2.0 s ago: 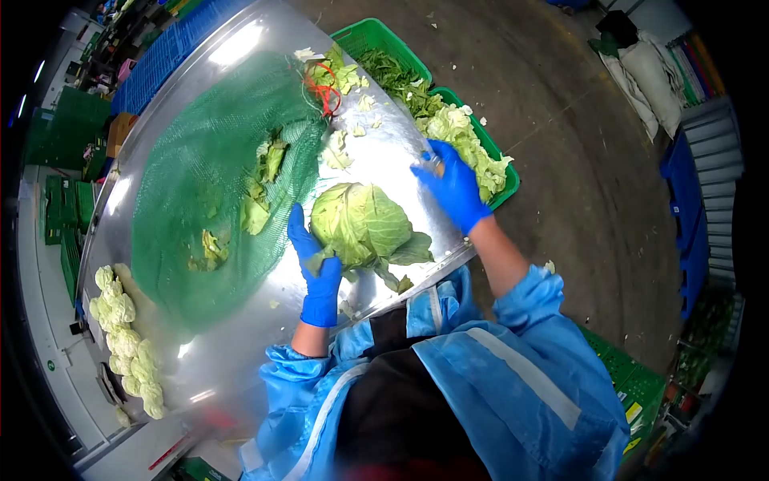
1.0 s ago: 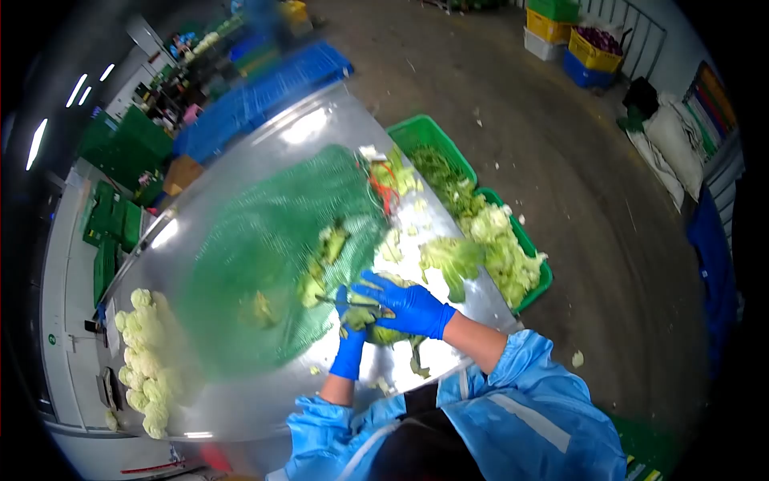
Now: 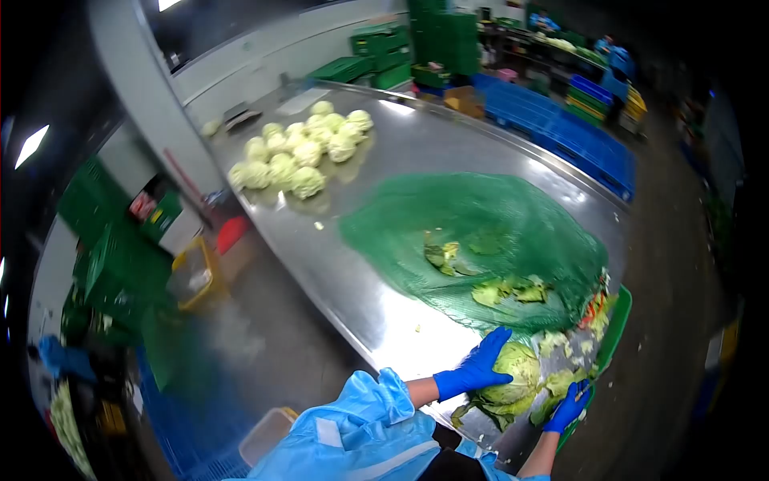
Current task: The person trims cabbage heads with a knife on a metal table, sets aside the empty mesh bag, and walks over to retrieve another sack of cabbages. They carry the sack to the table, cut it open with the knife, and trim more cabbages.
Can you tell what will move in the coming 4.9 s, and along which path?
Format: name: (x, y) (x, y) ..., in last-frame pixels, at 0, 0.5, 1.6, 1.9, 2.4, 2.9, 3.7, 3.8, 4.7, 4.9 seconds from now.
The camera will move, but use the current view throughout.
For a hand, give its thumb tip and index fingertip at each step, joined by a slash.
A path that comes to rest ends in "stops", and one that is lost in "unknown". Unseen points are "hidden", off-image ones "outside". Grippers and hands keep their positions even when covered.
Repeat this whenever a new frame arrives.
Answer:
cabbage head: (509, 375) (515, 361) (520, 354) (521, 355) (523, 354) (527, 354) (538, 353) (537, 351) (477, 345) (481, 350)
wooden-handled knife: (583, 388) (577, 366) (527, 394) (569, 421) (572, 413) (517, 386) (524, 392) (523, 391) (523, 393) (537, 373)
large green outer cabbage leaf: (560, 387) (578, 389) (578, 389) (578, 389) (578, 389) (578, 389) hidden hidden hidden hidden
large green outer cabbage leaf: (488, 411) (488, 411) (493, 391) (534, 401) (558, 395) (569, 392) stops
pile of pale cabbage leaves: hidden hidden hidden hidden hidden hidden hidden hidden (538, 373) (564, 362)
left hand: (509, 375)/(507, 331) (474, 357)/(477, 341) (496, 368)/(508, 325) (498, 369)/(513, 326) (500, 365)/(515, 321) (502, 366)/(519, 320) (511, 385)/(532, 335) (512, 381)/(532, 332) (458, 349)/(452, 316) (457, 355)/(464, 322)
right hand: (574, 384)/(583, 379) (559, 377)/(570, 368) (496, 403)/(500, 405) (558, 417)/(568, 413) (568, 409)/(582, 403) (514, 384)/(517, 387) (518, 399)/(522, 401) (517, 398)/(521, 400) (516, 391)/(524, 384) (528, 376)/(546, 365)

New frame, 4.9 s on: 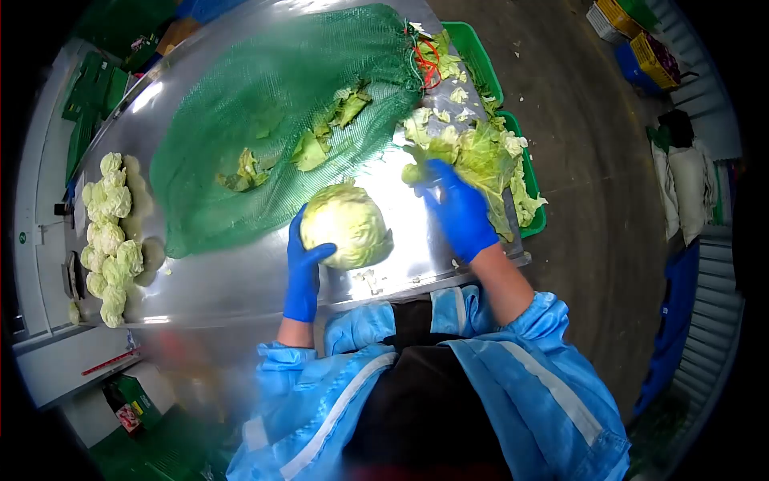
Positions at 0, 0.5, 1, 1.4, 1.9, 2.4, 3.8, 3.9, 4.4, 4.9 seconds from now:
cabbage head: (344, 225) (368, 200) (378, 205) (364, 199) (366, 200) (355, 192) (360, 182) (361, 180) (371, 199) (371, 174)
wooden-handled knife: (427, 180) (378, 169) (400, 157) (383, 169) (390, 145) (379, 164) (364, 162) (361, 170) (394, 151) (373, 177)
pile of pale cabbage leaves: (435, 154) (453, 153) stops
left hand: (334, 248)/(311, 210) (395, 227)/(325, 178) (395, 237)/(340, 181) (369, 237)/(323, 180) (387, 230)/(328, 179) (354, 226)/(314, 164) (384, 202)/(321, 168) (383, 201)/(322, 163) (377, 230)/(332, 173) (386, 196)/(332, 157)
right hand: (419, 193)/(428, 163) (385, 208)/(405, 161) (403, 158)/(410, 161) (377, 192)/(386, 163) (381, 157)/(398, 158) (371, 184)/(377, 156) (378, 187)/(388, 157) (377, 187)/(388, 154) (383, 165)/(396, 147) (392, 195)/(402, 156)

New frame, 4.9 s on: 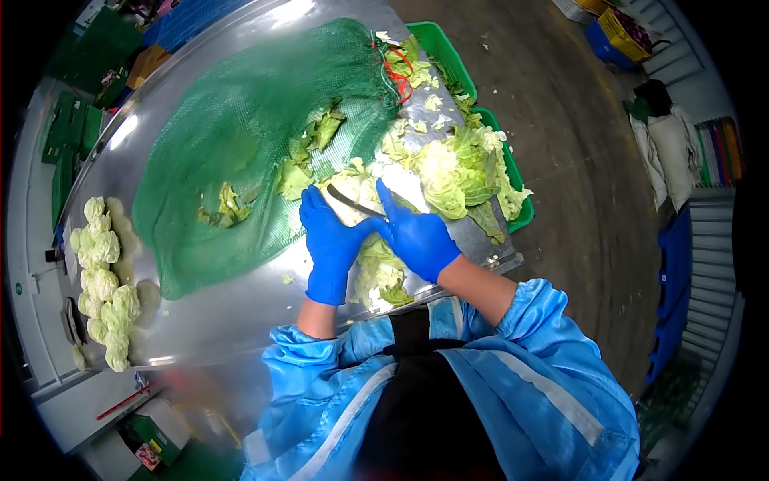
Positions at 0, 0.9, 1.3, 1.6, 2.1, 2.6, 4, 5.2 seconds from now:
cabbage head: (353, 201) (344, 235) (337, 228) (350, 234) (339, 224) (360, 232) (365, 223) (353, 243)
wooden-handled knife: (356, 204) (406, 180) (403, 199) (394, 173) (381, 209) (389, 189) (393, 173) (368, 197)
left hand: (372, 220)/(312, 187) (357, 264)/(302, 222) (349, 258)/(296, 215) (350, 269)/(321, 204) (368, 239)/(301, 217) (366, 248)/(316, 191) (381, 247)/(329, 192) (319, 209)/(323, 210)
right hand: (378, 220)/(382, 179) (390, 192)/(409, 171) (390, 217)/(394, 209) (389, 212)/(403, 161) (375, 223)/(387, 212) (377, 214)/(386, 174) (390, 198)/(405, 173) (370, 243)/(379, 208)

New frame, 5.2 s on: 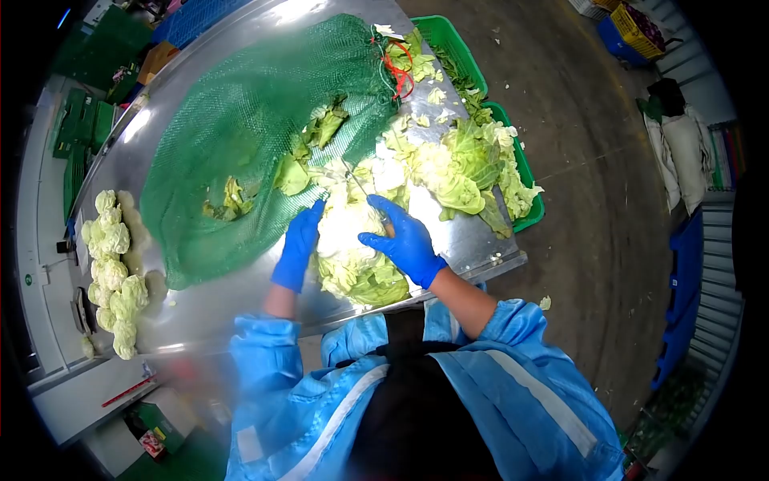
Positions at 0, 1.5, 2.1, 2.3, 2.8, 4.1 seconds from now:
cabbage head: (351, 237) (345, 228) (352, 244) (355, 234) (346, 240) (306, 253)
wooden-handled knife: (364, 191) (329, 182) (368, 181) (379, 213) (339, 181) (289, 249)
left hand: (319, 203)/(323, 204) (369, 237)/(327, 196) (370, 263)/(337, 226) (379, 252)/(335, 212) (372, 250)/(330, 214) (294, 249)/(290, 235)
right hand: (365, 238)/(376, 202) (351, 217)/(352, 175) (360, 196)/(372, 167) (366, 238)/(374, 200) (364, 217)/(369, 202) (318, 289)/(309, 234)

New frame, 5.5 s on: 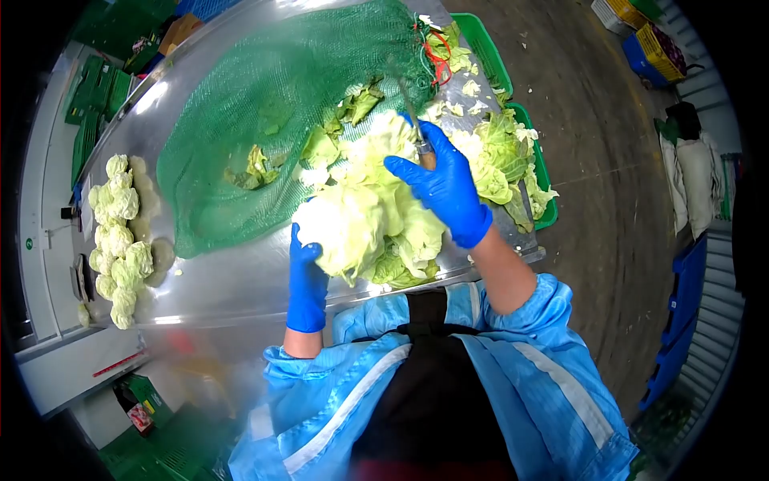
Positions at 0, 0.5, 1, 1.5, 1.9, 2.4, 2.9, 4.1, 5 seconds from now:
cabbage head: (340, 231) (334, 213) (342, 213) (326, 223) (344, 228) (353, 214) (358, 215) (346, 227) (315, 235)
wooden-handled knife: (412, 117) (395, 153) (346, 186) (462, 156) (380, 182) (419, 175) (362, 206) (363, 193) (421, 141)
left hand: (316, 242)/(314, 207) (276, 243)/(288, 205) (323, 230)/(304, 194) (284, 232)/(299, 207) (337, 273)/(291, 194) (376, 249)/(318, 192) (379, 240)/(326, 193) (374, 242)/(318, 205) (281, 249)/(293, 220)
right hand: (390, 165)/(404, 129) (384, 227)/(373, 174) (363, 227)/(362, 169) (448, 170)/(448, 153) (391, 199)/(376, 217) (410, 200)/(422, 156) (388, 227)/(387, 191) (370, 212)/(385, 208) (431, 180)/(440, 141)

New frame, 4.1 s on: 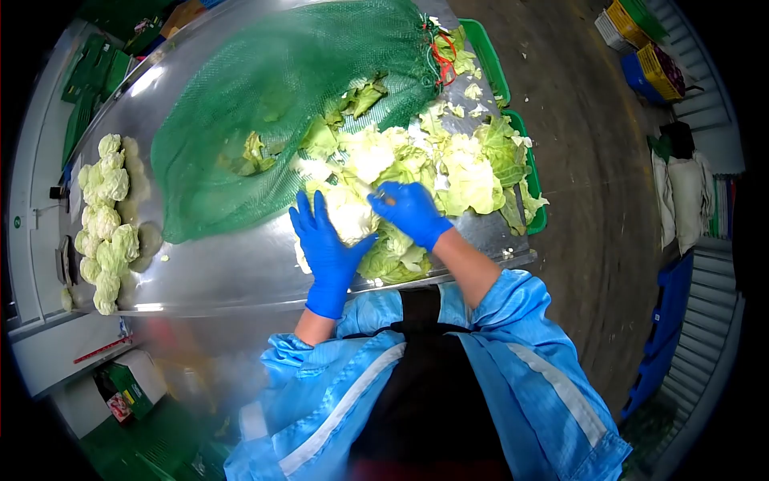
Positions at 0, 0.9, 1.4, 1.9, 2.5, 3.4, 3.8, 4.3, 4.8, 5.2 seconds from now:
cabbage head: (342, 219) (311, 224) (292, 230) (171, 226) (137, 208) (130, 241) stops
wooden-handled knife: (364, 184) (426, 136) (382, 143) (335, 173) (298, 206) (375, 185) (418, 185) (521, 187) (552, 204) (538, 218)
pile of pale cabbage leaves: (408, 180) (408, 180) (408, 180) (408, 180) (408, 180) (406, 178) (460, 184) (535, 191) (557, 173) (557, 173)
left hand: (371, 234)/(318, 193) (278, 236)/(291, 207) (334, 234)/(321, 204) (146, 249)/(159, 214) (125, 231)/(134, 214) (345, 269)/(344, 223) (380, 258)/(388, 213) (490, 228)/(499, 188) (466, 239)/(473, 209) (467, 244)/(485, 222)
right hand: (369, 204)/(384, 201) (434, 175)/(445, 137) (397, 188)/(405, 149) (340, 214)/(337, 199) (296, 230)/(297, 218) (376, 207)/(383, 208) (418, 204)/(422, 207) (519, 187)/(516, 191) (548, 201)/(542, 206) (534, 220)/(528, 215)

